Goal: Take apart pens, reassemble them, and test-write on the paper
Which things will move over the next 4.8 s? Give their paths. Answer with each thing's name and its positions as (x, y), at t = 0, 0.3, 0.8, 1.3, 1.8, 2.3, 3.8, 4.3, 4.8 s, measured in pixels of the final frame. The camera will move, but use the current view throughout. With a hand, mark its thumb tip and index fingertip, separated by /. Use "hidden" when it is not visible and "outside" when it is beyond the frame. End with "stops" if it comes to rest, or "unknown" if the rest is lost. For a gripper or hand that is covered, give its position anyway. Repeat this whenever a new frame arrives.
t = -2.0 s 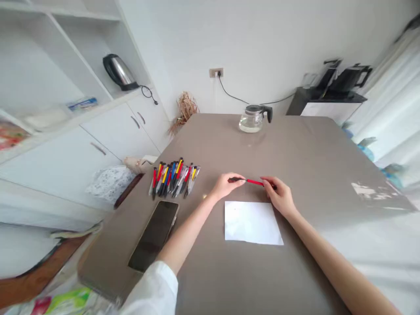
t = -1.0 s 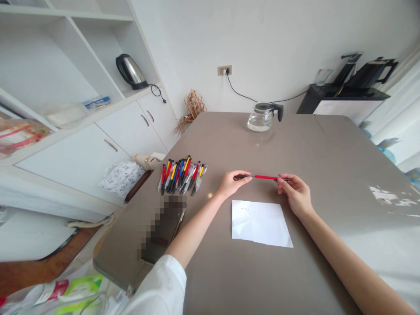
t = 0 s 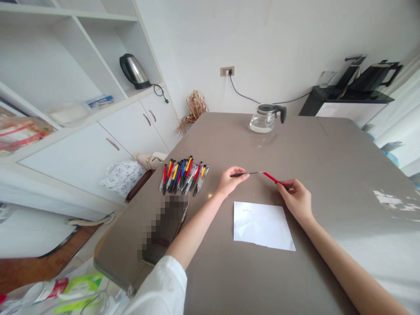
black pen grip section: (237, 175) (238, 175) (241, 177) (245, 180) (235, 172) (241, 174) (250, 178) (253, 180) (255, 177)
thin ink refill: (253, 172) (255, 174) (258, 176) (262, 182) (260, 176) (264, 182) (266, 181) stops
left hand: (248, 176)/(246, 172) (249, 177)/(249, 174) (251, 180)/(250, 177) (255, 184)/(255, 181) (242, 172)/(245, 170) (247, 176)/(247, 173) (252, 179)/(253, 175) (252, 180)/(249, 180) (256, 178)/(251, 177)
right hand: (281, 186)/(282, 186) (278, 190)/(281, 190) (278, 187)/(283, 180) (275, 189)/(271, 185) (279, 188)/(278, 188) (279, 191)/(275, 189) (270, 192)/(271, 194) (283, 187)/(288, 188) (279, 189)/(285, 192)

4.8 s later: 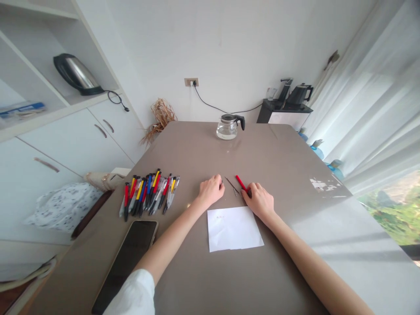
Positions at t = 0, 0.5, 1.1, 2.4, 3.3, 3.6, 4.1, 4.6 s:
red pen barrel: (241, 183) (240, 183) (239, 180) (232, 193) (223, 198) (222, 199) (225, 192) (233, 193)
left hand: (224, 184)/(220, 184) (225, 183)/(220, 185) (219, 180)/(216, 181) (229, 195)/(230, 194) (227, 201)/(220, 200) (225, 201)/(218, 200) (224, 195)/(224, 194) (229, 197)/(231, 194)
right hand: (245, 191)/(250, 193) (246, 191)/(250, 193) (246, 188)/(247, 187) (235, 196)/(232, 194) (247, 189)/(244, 186) (249, 191)/(247, 189) (248, 187)/(246, 184) (236, 196)/(234, 193)

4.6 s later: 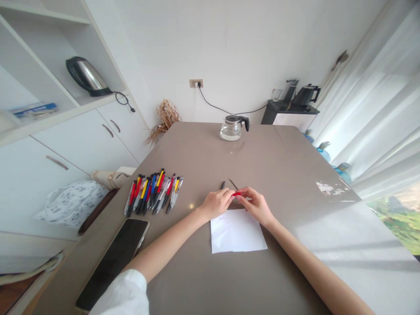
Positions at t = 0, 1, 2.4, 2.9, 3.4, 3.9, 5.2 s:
red pen barrel: (236, 194) (235, 191) (240, 188) (245, 188) (242, 188) (245, 188) (245, 188)
right hand: (240, 197)/(238, 195) (248, 190)/(245, 188) (254, 186)/(251, 185) (251, 194)/(247, 190) (247, 198)/(244, 195) (238, 203)/(234, 200) (240, 202)/(234, 197)

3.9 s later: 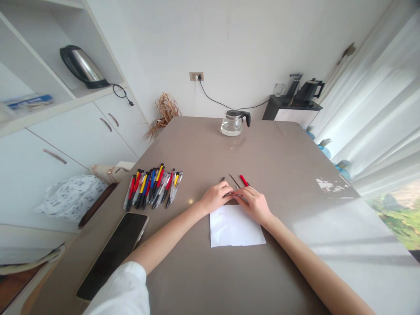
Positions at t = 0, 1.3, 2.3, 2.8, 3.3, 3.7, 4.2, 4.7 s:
black pen grip section: (222, 179) (222, 179) (222, 179) (222, 179) (221, 179) (215, 182) (212, 185) (226, 181)
left hand: (233, 196)/(234, 195) (234, 197)/(241, 187) (219, 197)/(218, 194) (229, 188)/(227, 189) (224, 181)/(217, 183) (214, 184)/(212, 187) (213, 179)/(209, 184) (229, 184)/(225, 183)
right hand: (238, 198)/(234, 196) (240, 198)/(234, 193) (256, 184)/(253, 182) (252, 186)/(254, 184) (256, 188)/(257, 187) (263, 189)/(266, 192) (256, 181)/(262, 184) (247, 175)/(251, 180)

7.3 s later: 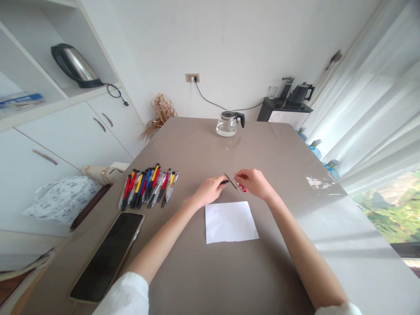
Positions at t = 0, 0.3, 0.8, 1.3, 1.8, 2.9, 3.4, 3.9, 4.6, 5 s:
black pen grip section: (224, 182) (223, 183) (223, 183) (221, 181) (218, 181) (219, 175) stops
thin ink refill: (231, 181) (231, 181) (231, 181) (232, 184) (234, 180) (239, 174) (241, 176) (246, 178) (228, 167) (221, 164)
left hand: (226, 185)/(231, 183) (226, 186)/(231, 183) (227, 186)/(231, 184) (225, 184)/(229, 183) (222, 184)/(226, 182) (221, 178)/(225, 176) (223, 179)/(228, 177) (228, 181)/(231, 179) (225, 178)/(226, 177) (225, 177)/(226, 176)
right hand: (240, 180)/(236, 183) (238, 181)/(235, 185) (237, 178)/(234, 179) (243, 189)/(241, 190) (244, 193)/(241, 192) (264, 177)/(256, 180) (268, 177)/(260, 182) (278, 178)/(267, 182) (243, 173)/(237, 169) (228, 184)/(225, 184)

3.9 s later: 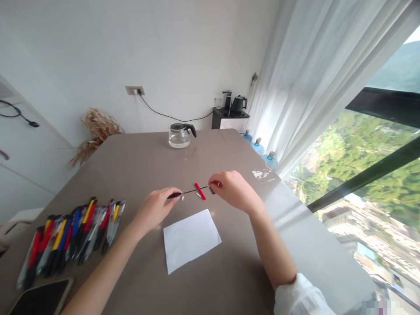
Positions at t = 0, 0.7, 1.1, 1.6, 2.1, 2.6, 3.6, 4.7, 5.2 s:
thin ink refill: (194, 190) (178, 183) (171, 181) (171, 182) (174, 183) (171, 186) (171, 186) (174, 190) (177, 192)
right hand: (218, 184)/(211, 190) (193, 185)/(188, 182) (184, 199)/(182, 199) (188, 195)/(186, 197) (192, 185)/(188, 185) (183, 194)/(181, 191) (199, 194)/(201, 194) (200, 191)/(200, 189) (202, 190)/(202, 193)

